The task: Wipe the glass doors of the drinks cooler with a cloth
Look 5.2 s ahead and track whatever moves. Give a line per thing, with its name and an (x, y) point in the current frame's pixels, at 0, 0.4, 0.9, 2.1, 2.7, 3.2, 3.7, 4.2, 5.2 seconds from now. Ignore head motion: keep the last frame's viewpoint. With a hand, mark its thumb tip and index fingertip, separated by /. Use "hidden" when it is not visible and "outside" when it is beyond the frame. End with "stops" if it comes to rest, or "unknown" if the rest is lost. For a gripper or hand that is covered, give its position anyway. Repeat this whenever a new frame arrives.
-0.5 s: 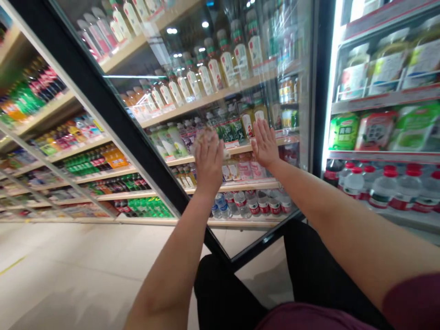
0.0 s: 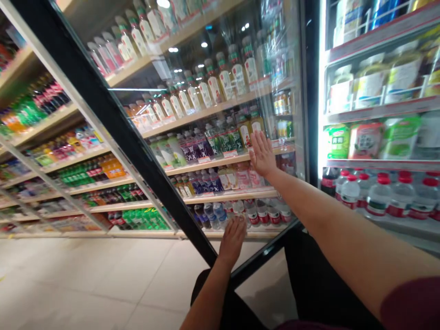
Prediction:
small beige patterned cloth: (236, 223) (241, 237) (227, 173) (243, 185) (249, 218) (215, 125) (166, 75) (226, 132) (231, 168)
left hand: (241, 232)/(248, 224) (247, 246)/(251, 241) (235, 185)/(241, 177) (247, 201)/(253, 191) (252, 227)/(258, 221) (220, 140)/(229, 132) (193, 103)/(188, 73) (243, 150)/(234, 123) (201, 144)/(188, 121)
right hand: (250, 152)/(250, 134) (251, 152)/(251, 134) (250, 153)/(252, 135) (251, 153)/(252, 135) (251, 153)/(252, 135) (251, 153)/(252, 136) (251, 153)/(253, 136) (231, 153)/(229, 130) (233, 178)/(224, 168)

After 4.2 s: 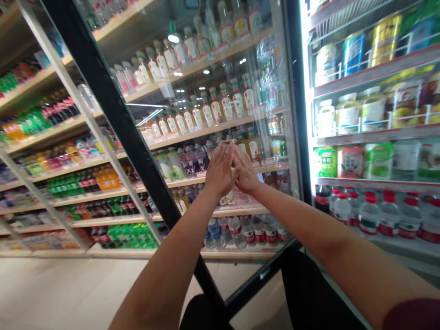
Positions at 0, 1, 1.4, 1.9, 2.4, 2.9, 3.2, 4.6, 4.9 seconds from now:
small beige patterned cloth: (228, 151) (230, 183) (219, 149) (223, 163) (226, 175) (229, 185) (242, 220) hidden hidden
left hand: (242, 167)/(235, 143) (205, 161)/(195, 140) (206, 161)/(195, 141) unknown
right hand: (230, 169)/(230, 149) (231, 193)/(224, 183) (221, 158)/(213, 145) unknown

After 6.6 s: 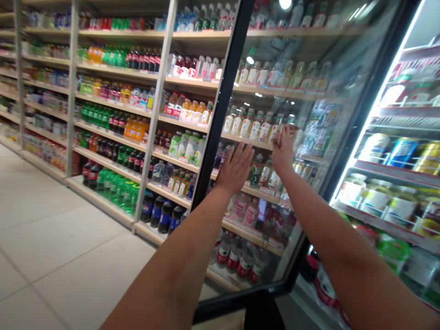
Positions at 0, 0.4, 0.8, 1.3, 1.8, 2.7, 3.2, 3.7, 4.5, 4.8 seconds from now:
small beige patterned cloth: (284, 135) (301, 171) (284, 215) (286, 182) (261, 167) (291, 164) (300, 152) (263, 165) (304, 168) (287, 162)
right hand: (276, 142)/(280, 127) (294, 171)/(305, 164) (280, 212)/(290, 208) (275, 186)/(284, 175) (253, 178)/(252, 164) (282, 170)/(287, 159) (288, 152)/(293, 143) (256, 178)/(251, 165) (297, 166)/(301, 158) (278, 166)/(283, 155)

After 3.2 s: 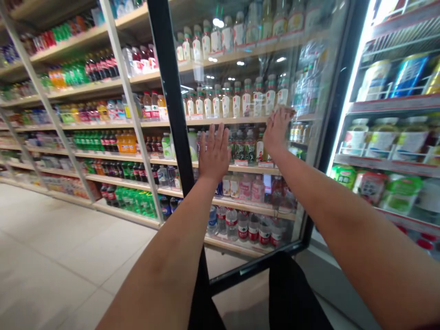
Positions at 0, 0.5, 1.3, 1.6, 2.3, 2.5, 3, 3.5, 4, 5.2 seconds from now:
small beige patterned cloth: (283, 115) (244, 142) (291, 131) (269, 131) (242, 149) (255, 118) (287, 174) (275, 174) (263, 111) (251, 102)
left hand: (229, 153)/(228, 127) (230, 149)/(229, 127) (229, 150)/(229, 128) (229, 148)/(229, 128) (229, 133)/(230, 110) (229, 133)/(230, 111) (229, 134)/(230, 110) (229, 133)/(229, 110) (240, 138)/(235, 109) (237, 131)/(234, 107)
right hand: (270, 120)/(274, 107) (241, 157)/(232, 146) (282, 132)/(287, 121) (260, 138)/(264, 124) (237, 163)/(229, 150) (246, 128)/(247, 112) (283, 172)/(288, 164) (268, 173)/(275, 162) (251, 124)/(252, 109) (243, 123)/(239, 107)

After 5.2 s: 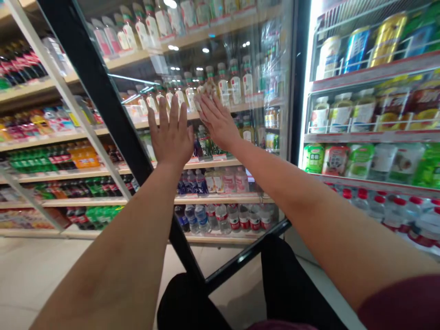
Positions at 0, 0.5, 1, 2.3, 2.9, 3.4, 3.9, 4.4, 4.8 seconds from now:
small beige patterned cloth: (208, 93) (231, 97) (227, 126) (236, 125) (207, 145) (234, 163) (238, 104) (203, 128) (245, 118)
left hand: (196, 127)/(188, 101) (196, 131)/(188, 101) (192, 130)/(188, 102) (189, 132)/(184, 107) (189, 133)/(185, 109) stops
right hand: (204, 117)/(197, 99) (223, 114)/(221, 94) (224, 144)/(219, 130) (227, 134)/(228, 117) (206, 164)/(197, 147) (231, 177)/(226, 163) (226, 107)/(231, 93) (199, 146)/(193, 129) (237, 120)/(242, 107)

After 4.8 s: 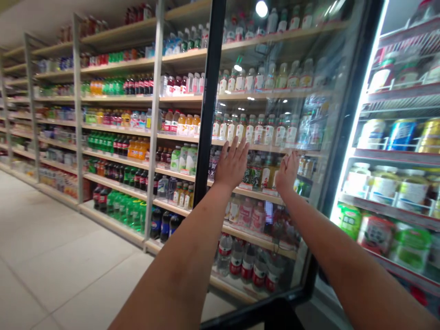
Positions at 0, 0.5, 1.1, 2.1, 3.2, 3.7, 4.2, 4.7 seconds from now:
small beige patterned cloth: (291, 160) (303, 177) (247, 187) (301, 148) hidden (289, 130) (307, 163) (252, 189)
right hand: (284, 160)/(289, 151) (298, 175)/(303, 168) (251, 198)/(240, 191) (294, 144)/(298, 135) unknown

